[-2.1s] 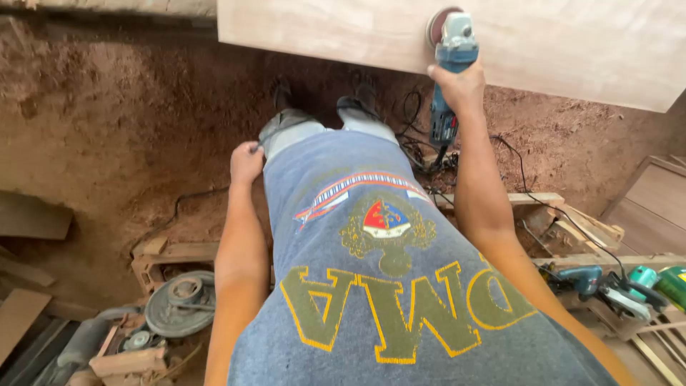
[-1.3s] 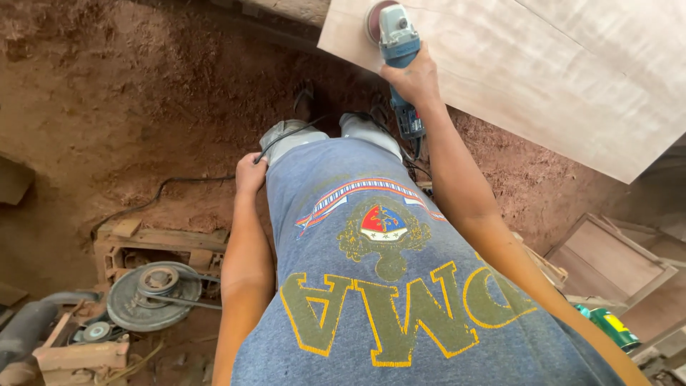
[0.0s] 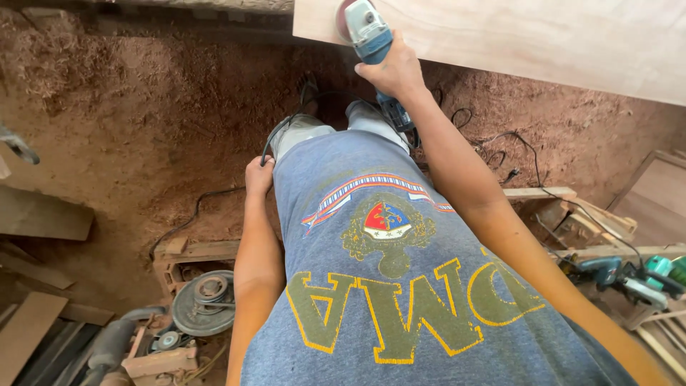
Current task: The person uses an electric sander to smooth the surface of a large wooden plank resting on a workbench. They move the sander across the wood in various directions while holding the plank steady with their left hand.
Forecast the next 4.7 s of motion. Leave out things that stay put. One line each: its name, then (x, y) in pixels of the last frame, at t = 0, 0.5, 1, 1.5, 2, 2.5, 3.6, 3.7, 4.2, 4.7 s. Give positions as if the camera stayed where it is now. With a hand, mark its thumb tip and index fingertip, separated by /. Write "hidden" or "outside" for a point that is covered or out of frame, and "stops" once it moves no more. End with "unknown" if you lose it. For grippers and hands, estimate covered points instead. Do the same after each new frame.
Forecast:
blue electric disc sander: (376, 54) (435, 78) (489, 94) (509, 117) (439, 102) (408, 78) (358, 59) (352, 57) (379, 47) (408, 54)
black power cord: (273, 134) (279, 133) (281, 134) (282, 136) (282, 134) (278, 138) (272, 135) (272, 133) (266, 129) (261, 120)
left hand: (272, 159)/(272, 158) (273, 155)/(271, 152) (274, 153)/(271, 151) (274, 154)/(271, 152) (273, 152)/(271, 149) (273, 156)/(270, 156) (269, 154)/(267, 153) (269, 154)/(266, 152) (263, 151)/(261, 150) (256, 145)/(253, 144)
right hand: (360, 68)/(384, 38) (413, 80)/(443, 61) (473, 87)/(495, 78) (495, 108)/(519, 103) (421, 106)/(448, 92) (391, 88)/(417, 63) (340, 66)/(359, 27) (332, 63)/(353, 24) (360, 40)/(380, 20) (390, 53)/(411, 38)

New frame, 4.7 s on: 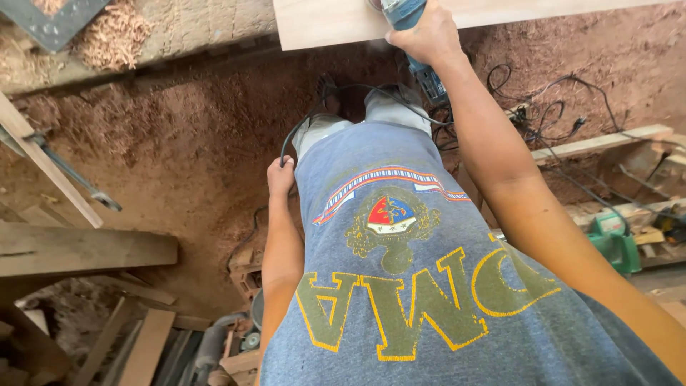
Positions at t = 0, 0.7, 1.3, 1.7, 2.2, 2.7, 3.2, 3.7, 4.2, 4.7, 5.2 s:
blue electric disc sander: (412, 30) (472, 39) (522, 68) (557, 39) outside outside outside (541, 15) (603, 26) (623, 7) outside
black power cord: (292, 134) (311, 121) (317, 121) (325, 116) (335, 118) (329, 118) (336, 115) (341, 117) (346, 120) (349, 117) (352, 119)
left hand: (291, 158)/(290, 158) (308, 141)/(305, 141) (312, 135)/(311, 137) (320, 135)/(318, 137) (334, 136)/(331, 136) (329, 139)/(327, 139) (333, 137)/(330, 137) (336, 135)/(333, 136) (343, 133)/(339, 134) (347, 130)/(343, 129) (350, 132)/(347, 131)
right hand: (391, 35)/(412, 12) (451, 42)/(478, 15) (508, 45)/(528, 38) (561, 7)/outside outside outside outside outside outside outside outside

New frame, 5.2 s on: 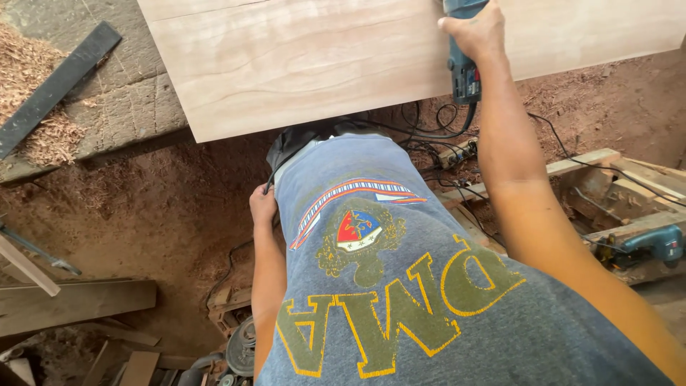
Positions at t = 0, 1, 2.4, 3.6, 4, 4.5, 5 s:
blue electric disc sander: (464, 43) (429, 37) outside (376, 16) (363, 17) (342, 26) (364, 26)
black power cord: (273, 172) (283, 169) (298, 167) (308, 170) (308, 171) (303, 169) (295, 169)
left hand: (272, 184)/(271, 183) (282, 184)/(280, 183) (298, 183)/(296, 182) (311, 186)/(310, 185) (313, 187)/(313, 186) (310, 188)/(310, 188) (300, 188)/(300, 188)
right hand: (444, 27)/(464, 13) (405, 40)/(425, 18) (461, 0)/outside (352, 24)/outside (332, 19)/outside (302, 20)/(316, 0) (343, 33)/(355, 2)

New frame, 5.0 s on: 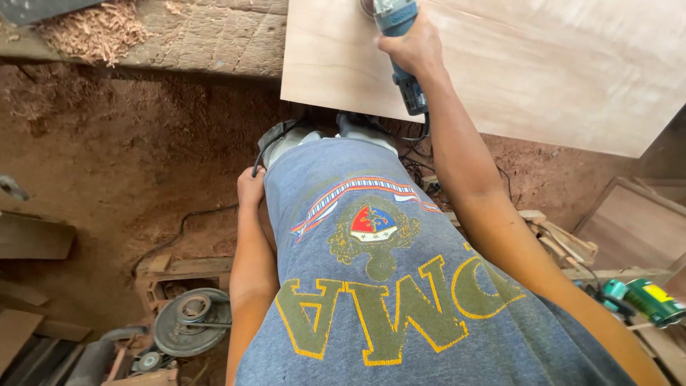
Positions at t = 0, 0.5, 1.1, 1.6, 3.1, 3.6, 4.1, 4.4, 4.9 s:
blue electric disc sander: (401, 45) (439, 71) (474, 77) (410, 41) (407, 57) (453, 91) (513, 122) (488, 115) (449, 99)
black power cord: (265, 148) (263, 145) (256, 143) (255, 141) (254, 127) (260, 133) (264, 136) (266, 138) (267, 146)
left hand: (264, 169)/(262, 169) (258, 163)/(255, 160) (254, 161)/(251, 160) (255, 161)/(252, 159) (250, 153)/(250, 154) (253, 149)/(252, 150) (257, 152)/(253, 151) (260, 151)/(256, 150) (262, 162)/(259, 162)
right hand: (382, 41)/(401, 21) (418, 66)/(437, 50) (468, 62)/(478, 61) (390, 30)/(407, 16) (388, 35)/(405, 34) (442, 69)/(463, 65) (520, 104)/(529, 101) (480, 108)/(496, 105) (434, 93)/(457, 84)

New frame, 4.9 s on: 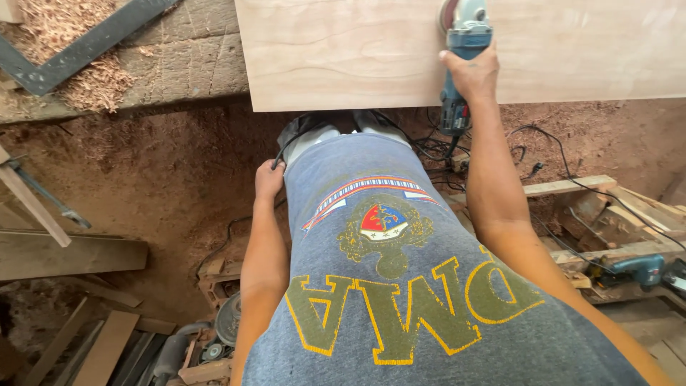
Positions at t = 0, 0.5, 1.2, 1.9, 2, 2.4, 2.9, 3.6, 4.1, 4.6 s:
blue electric disc sander: (463, 59) (415, 51) (333, 33) (422, 57) (430, 59) (485, 79) (552, 97) (584, 103) (541, 102) (497, 83)
black power cord: (286, 145) (286, 149) (281, 145) (284, 133) (284, 134) (306, 139) (319, 143) (323, 144) stops
left hand: (283, 161)/(281, 162) (284, 165)/(284, 164) (281, 165)/(282, 167) (282, 156)/(282, 157) (282, 154)/(282, 155) (301, 157)/(297, 158) (314, 154)/(309, 152) (318, 158)/(315, 156) (318, 160)/(315, 159) (318, 163)/(316, 165)
right hand: (444, 56)/(471, 41) (393, 50)/(416, 26) (315, 40)/(334, 6) (402, 59)/(426, 37) (410, 61)/(436, 39) (470, 74)/(502, 59) (540, 85)/(562, 76) (581, 85)/(595, 87) (529, 94)/(540, 89) (477, 81)/(500, 62)

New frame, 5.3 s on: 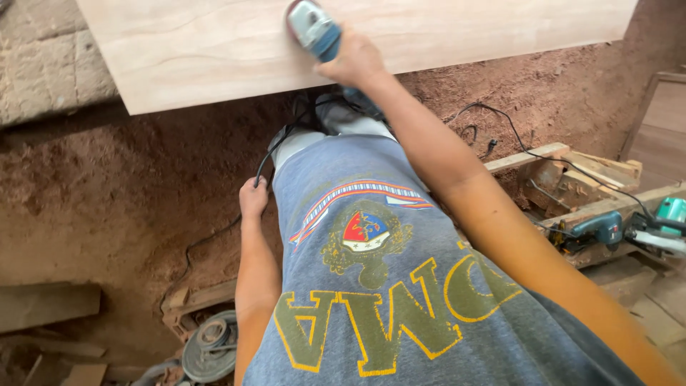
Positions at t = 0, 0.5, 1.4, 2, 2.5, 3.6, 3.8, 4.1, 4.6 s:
blue electric disc sander: (330, 51) (378, 51) (473, 81) (505, 80) (556, 70) (526, 42) (512, 47) (495, 57) (472, 57)
black power cord: (267, 155) (271, 154) (292, 147) (285, 150) (290, 149) (301, 160) stops
left hand: (264, 176)/(263, 178) (263, 174)/(262, 175) (280, 163)/(275, 164) (280, 163)/(275, 165) (284, 164)/(278, 164) (295, 175)/(292, 174) stops
right hand: (322, 68)/(337, 38) (367, 69)/(386, 38) (456, 90)/(483, 67) (489, 81)/(511, 67) (549, 56)/(573, 49) (513, 31)/(545, 13) (500, 37)/(530, 20) (480, 48)/(511, 30) (454, 58)/(483, 39)

